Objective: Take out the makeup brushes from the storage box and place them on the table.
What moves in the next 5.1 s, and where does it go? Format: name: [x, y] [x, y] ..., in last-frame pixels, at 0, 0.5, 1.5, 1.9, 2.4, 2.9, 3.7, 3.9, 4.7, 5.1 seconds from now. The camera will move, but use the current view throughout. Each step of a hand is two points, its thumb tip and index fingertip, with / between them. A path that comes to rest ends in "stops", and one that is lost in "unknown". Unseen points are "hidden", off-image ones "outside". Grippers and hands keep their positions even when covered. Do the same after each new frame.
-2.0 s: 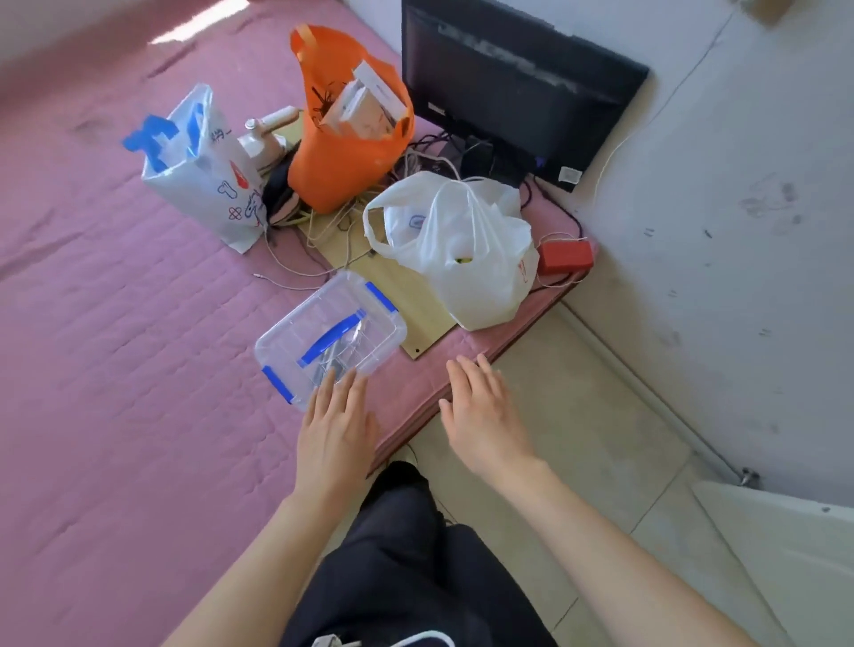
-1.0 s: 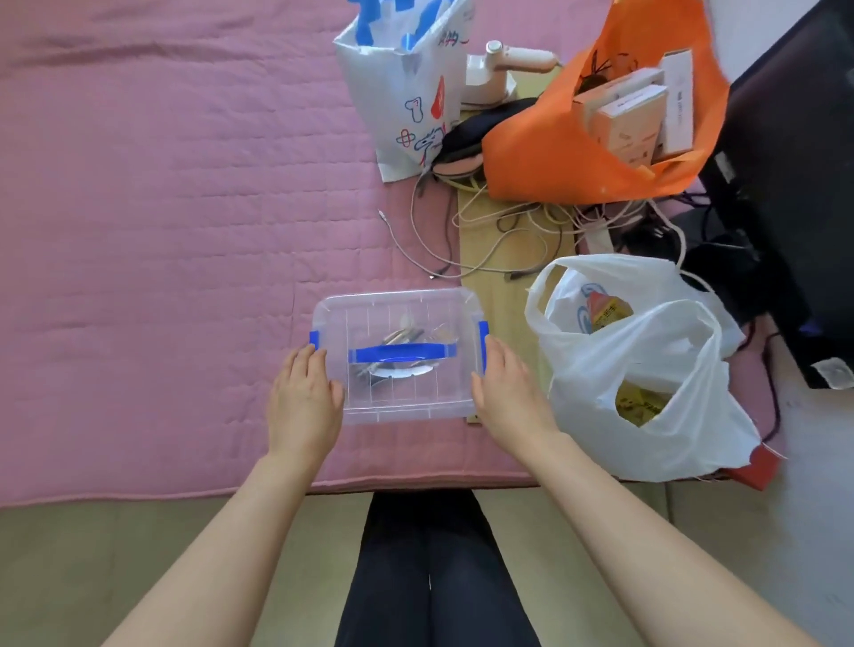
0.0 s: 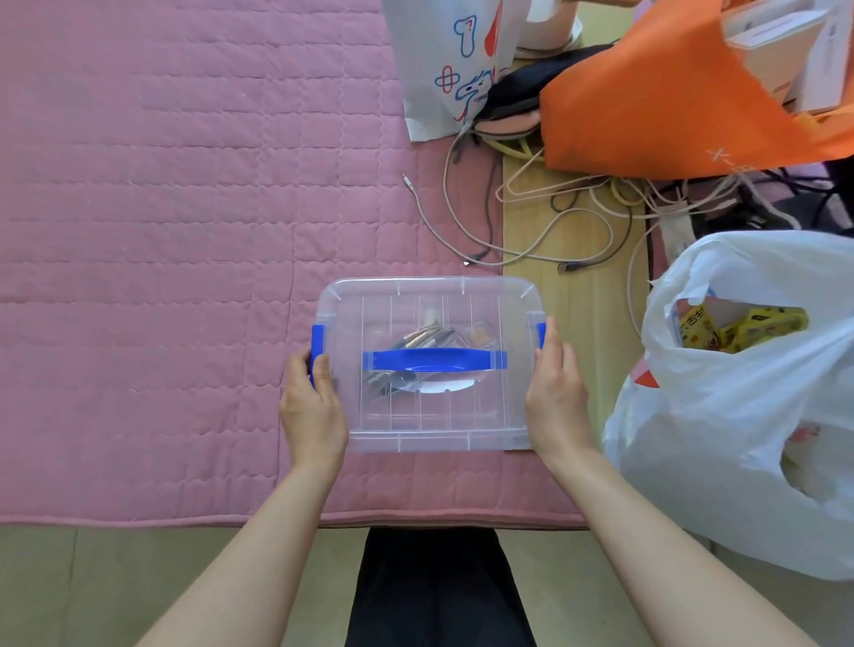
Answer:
clear plastic lid with blue handle: [432, 362] [432, 362] [432, 362] [433, 362] [440, 283] [420, 177] [419, 235] stops
left hand: [316, 358]/[324, 358] [298, 362]/[321, 373] [409, 379]/[410, 346] [410, 376]/[414, 345] [417, 287]/[417, 273] [402, 193]/[398, 174] [386, 235]/[395, 218] [382, 230]/[391, 206] [380, 312]/[394, 297] [403, 365]/[402, 362]
right hand: [548, 367]/[557, 319] [551, 368]/[559, 318] [453, 393]/[460, 346] [449, 389]/[459, 356] [457, 303]/[464, 276] [437, 188]/[443, 168] [449, 245]/[436, 216] [446, 235]/[442, 210] [451, 336]/[449, 305] [467, 366]/[469, 340]

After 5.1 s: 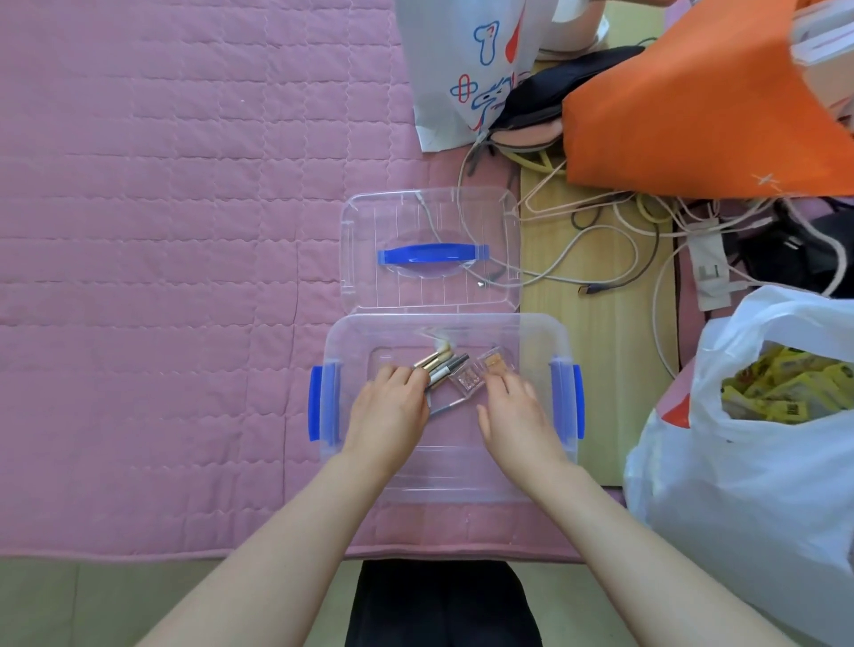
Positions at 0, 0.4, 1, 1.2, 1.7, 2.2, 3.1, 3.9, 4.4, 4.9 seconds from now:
gray makeup pencil: [432, 370] [432, 370] [426, 376] [425, 376] [427, 377] [432, 377] [415, 380] [416, 406] [423, 646] hidden
white makeup pencil with dark cap: [440, 374] [440, 374] [437, 376] [437, 378] [437, 378] [445, 375] hidden [475, 402] [518, 539] hidden
black lipstick tube: [412, 408] [412, 408] [420, 403] [408, 392] hidden hidden hidden [394, 418] [387, 580] outside
clear square case of pinkish eyeshadow: [467, 380] [467, 380] [467, 380] [452, 397] hidden hidden hidden hidden [547, 555] outside
clear square case of orange eyeshadow: [495, 363] hidden hidden hidden hidden hidden hidden hidden [569, 582] outside
left hand: [416, 401]/[414, 398] [401, 402]/[406, 402] [421, 400]/[410, 397] [413, 396]/[401, 392] [408, 385]/[406, 384] [409, 380]/[403, 383] [413, 393]/[402, 390] [407, 404]/[414, 416] [411, 536]/[428, 536] outside
right hand: [483, 402]/[485, 372] [504, 386]/[488, 345] [474, 393]/[474, 368] [460, 394]/[474, 376] [439, 391]/[472, 376] [469, 398]/[487, 369] [456, 380]/[446, 367] [474, 387]/[482, 401] [511, 499]/[527, 534] unknown

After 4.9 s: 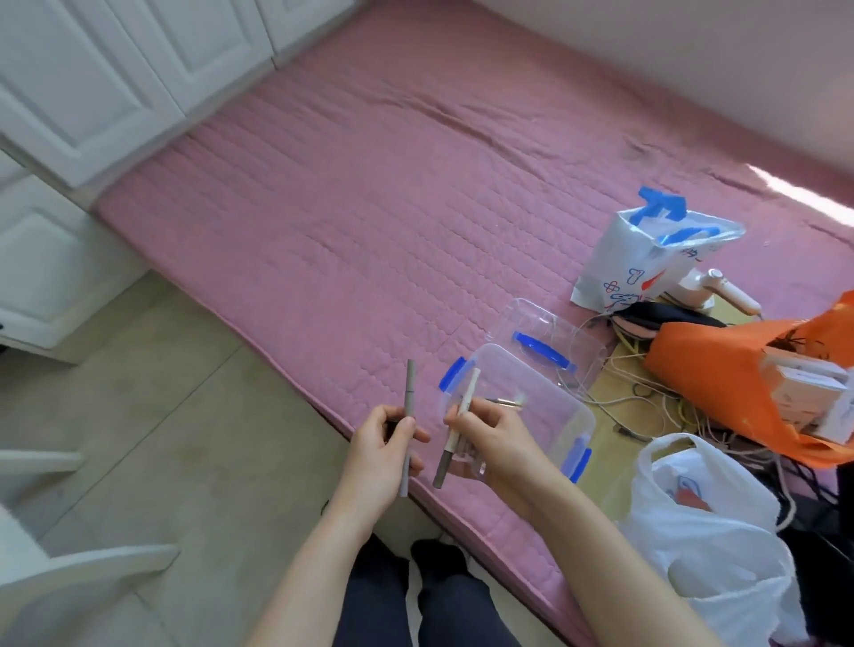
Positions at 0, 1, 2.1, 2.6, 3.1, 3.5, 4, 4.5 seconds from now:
gray makeup pencil: [407, 427] outside outside outside outside outside outside outside
white makeup pencil with dark cap: [456, 427] outside outside outside outside outside outside outside
black lipstick tube: [391, 430] outside outside outside outside outside hidden hidden
clear square case of pinkish eyeshadow: [470, 462] outside outside outside outside outside outside outside
clear square case of orange eyeshadow: [476, 467] outside hidden outside hidden hidden hidden outside
left hand: [408, 417]/[414, 420] outside outside outside outside outside outside outside
right hand: [447, 419]/[441, 423] outside outside outside outside outside outside outside

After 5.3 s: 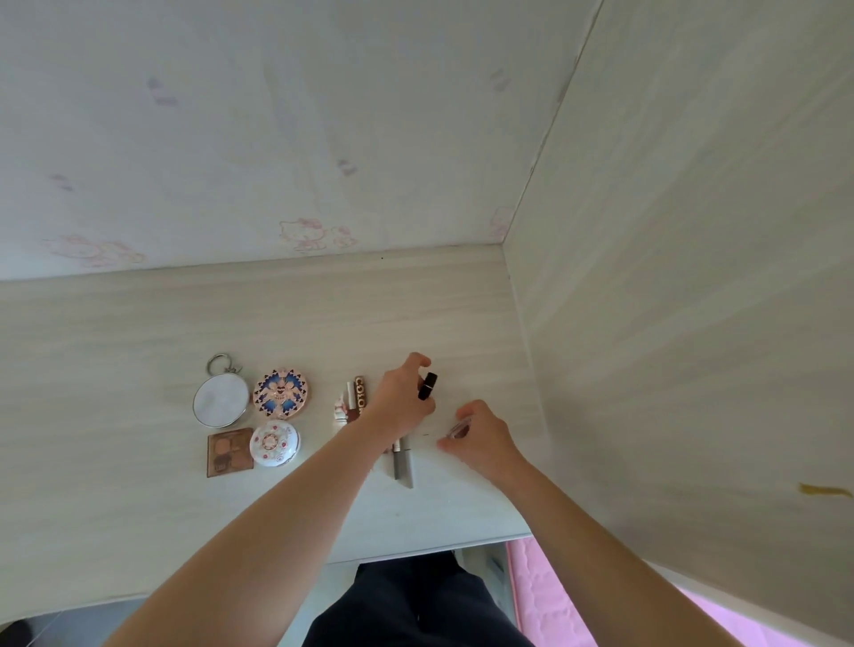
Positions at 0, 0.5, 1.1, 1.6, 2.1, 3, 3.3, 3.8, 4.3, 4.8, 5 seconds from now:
black lipstick tube: [427, 386] [443, 391] hidden hidden hidden hidden hidden hidden [416, 410] stops
clear square case of pinkish eyeshadow: [459, 428] [460, 421] [457, 387] [447, 400] [438, 394] [435, 394] [435, 394] [435, 394] [435, 394] [435, 394] hidden
left hand: [428, 397]/[430, 364] [433, 404]/[442, 381] [430, 412]/[427, 394] [430, 407]/[447, 371] [420, 419]/[429, 387] [415, 405]/[427, 375] [409, 421]/[421, 389] [424, 463]/[444, 422] [463, 587]/[494, 549] outside outside
right hand: [438, 443]/[454, 419] [468, 430]/[460, 403] [456, 399]/[467, 359] [465, 410]/[472, 372] [447, 437]/[457, 393] [439, 447]/[432, 405] [467, 439]/[469, 407] [458, 509]/[485, 471] [491, 644]/[540, 616] outside outside

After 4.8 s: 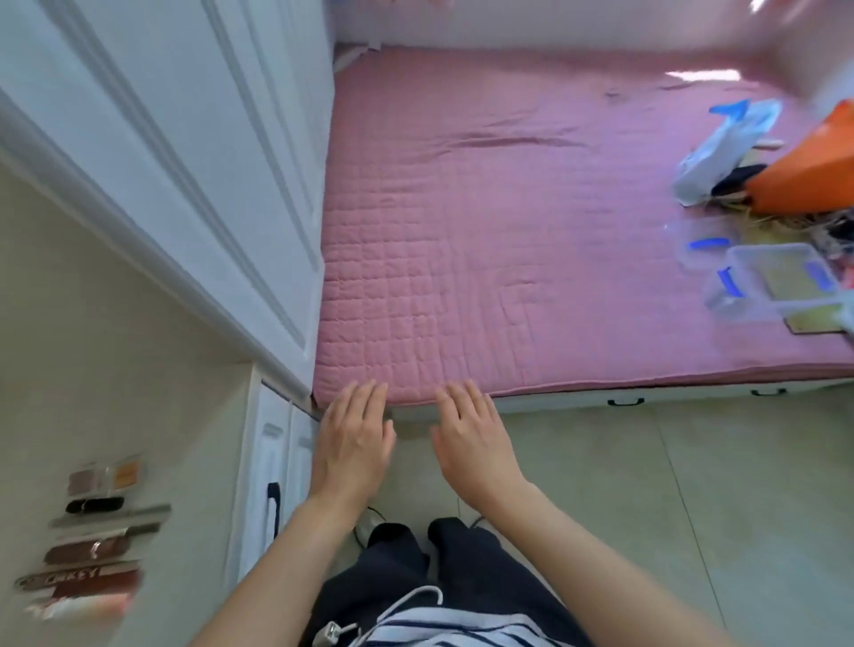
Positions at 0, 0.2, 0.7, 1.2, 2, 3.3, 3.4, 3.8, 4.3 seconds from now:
left hand: [384, 430]/[377, 390] [476, 423]/[475, 384] [683, 458]/[697, 420] [796, 445]/[825, 418] outside outside outside [807, 271]/[800, 269] [736, 286]/[732, 284]
right hand: [437, 436]/[444, 398] [527, 435]/[540, 398] [739, 488]/[769, 463] outside outside outside outside [831, 270]/[821, 267] [759, 295]/[764, 299]

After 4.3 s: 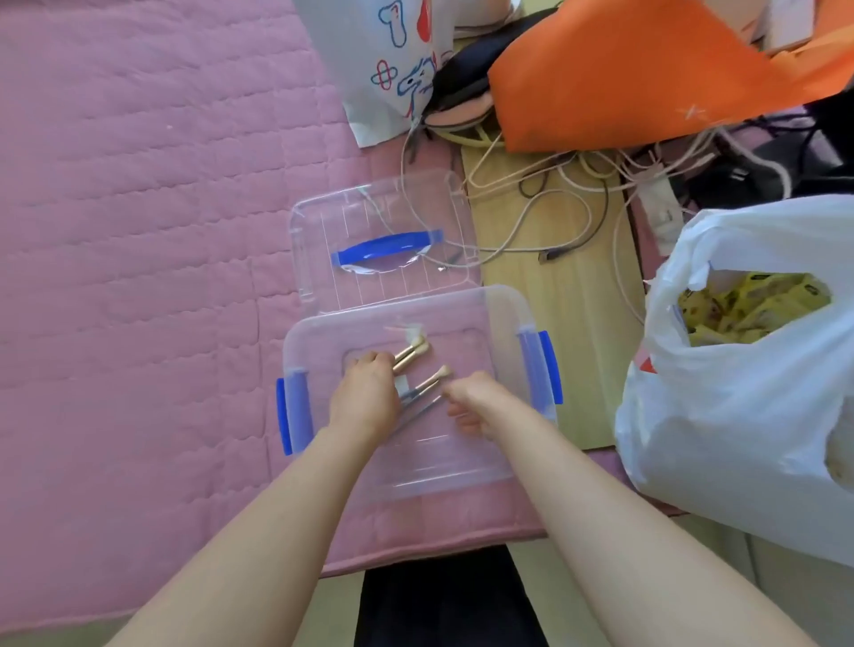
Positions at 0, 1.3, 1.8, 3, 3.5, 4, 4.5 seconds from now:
pair of gray and gold makeup brushes: [404, 358] [394, 366] [391, 365] [391, 375] [386, 389] [332, 593] hidden
bunch of slim gray makeup brushes: [422, 395] [433, 384] [433, 379] [439, 385] [489, 399] outside hidden
left hand: [375, 382]/[390, 364] [389, 382]/[381, 381] [391, 380]/[378, 385] [386, 395]/[395, 398] [386, 413]/[402, 408] outside/[379, 621] unknown
right hand: [443, 387]/[449, 398] [426, 384]/[426, 399] [435, 376]/[435, 392] [432, 374]/[425, 389] [478, 395]/[475, 409] [500, 553]/[528, 616] unknown

